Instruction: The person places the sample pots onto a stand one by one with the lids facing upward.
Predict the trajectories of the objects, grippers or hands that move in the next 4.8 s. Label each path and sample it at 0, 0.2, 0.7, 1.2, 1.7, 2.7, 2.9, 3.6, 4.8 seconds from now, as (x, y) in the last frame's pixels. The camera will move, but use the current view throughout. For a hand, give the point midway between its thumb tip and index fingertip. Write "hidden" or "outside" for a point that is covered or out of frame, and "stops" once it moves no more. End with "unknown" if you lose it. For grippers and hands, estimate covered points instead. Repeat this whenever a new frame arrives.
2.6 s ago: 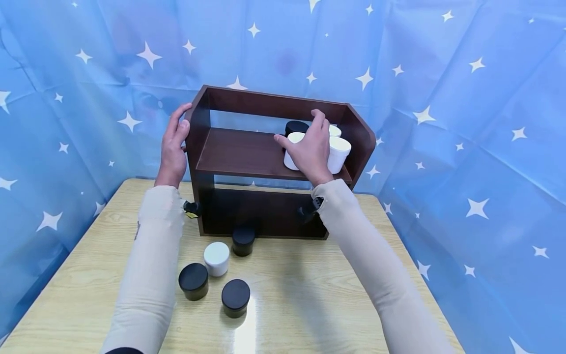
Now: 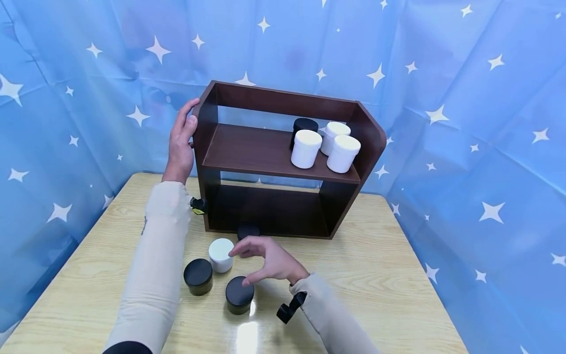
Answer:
black sample pot: (240, 295) (240, 295) (240, 295) (239, 296) (239, 296) (249, 284) (252, 279) (258, 265) (264, 212)
right hand: (244, 267) (243, 275) (237, 293) (234, 304) (233, 304) (243, 289) (246, 283) (251, 267) (258, 210)

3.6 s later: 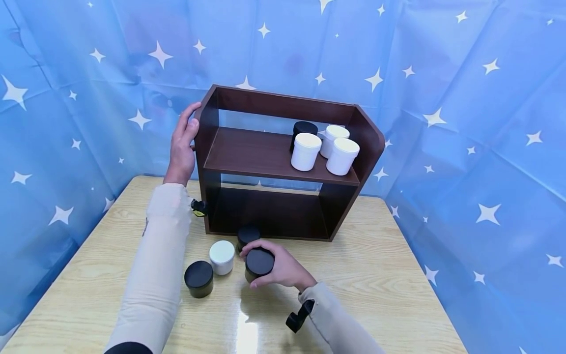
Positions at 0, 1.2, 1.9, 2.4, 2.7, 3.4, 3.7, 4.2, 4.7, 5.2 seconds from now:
black sample pot: (259, 265) (265, 213) (271, 170) (267, 156) (262, 149) (265, 142) (268, 137) stops
right hand: (252, 268) (259, 211) (265, 164) (263, 144) (259, 138) (265, 130) (267, 127) (268, 125) (274, 123) (274, 124)

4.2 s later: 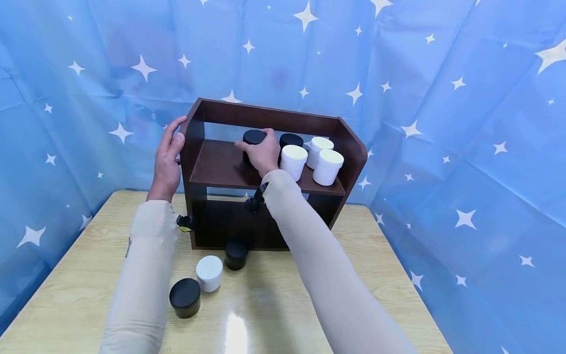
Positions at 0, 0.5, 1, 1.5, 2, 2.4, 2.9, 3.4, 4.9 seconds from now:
right hand: (254, 137) (261, 134) (260, 135) (256, 123) (263, 106) (277, 97) (289, 121) (276, 158) (214, 264)

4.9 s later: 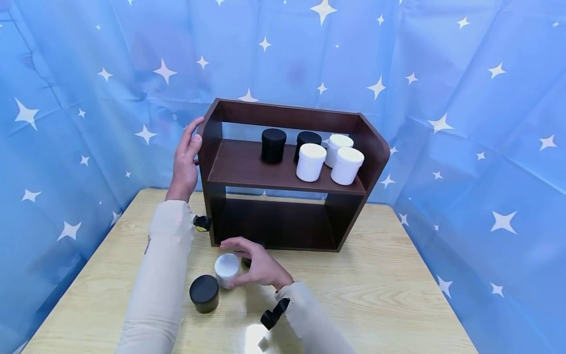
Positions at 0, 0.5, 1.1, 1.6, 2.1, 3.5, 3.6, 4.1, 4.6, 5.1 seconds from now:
white sample pot: (227, 270) (226, 270) (225, 271) (225, 271) (226, 268) (242, 248) (243, 245) (252, 230) (263, 219) (271, 196)
right hand: (231, 263) (225, 268) (224, 271) (224, 272) (226, 270) (238, 247) (239, 244) (248, 229) (259, 217) (268, 192)

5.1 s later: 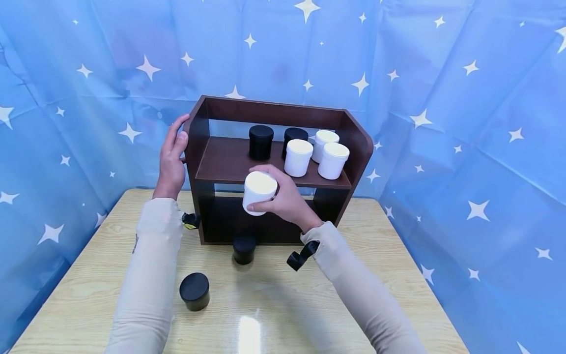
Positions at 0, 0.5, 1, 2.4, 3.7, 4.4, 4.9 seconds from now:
white sample pot: (259, 192) (261, 167) (259, 157) stops
right hand: (256, 188) (259, 161) (259, 149) (266, 147) (265, 129) (264, 118) (246, 185)

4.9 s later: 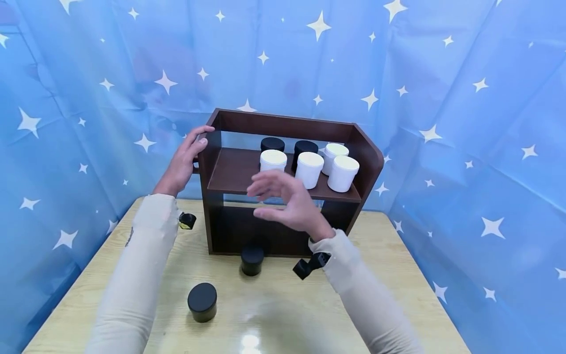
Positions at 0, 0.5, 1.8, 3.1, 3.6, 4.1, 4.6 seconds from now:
right hand: (260, 195) (248, 231) (250, 254) (252, 257) (250, 254) stops

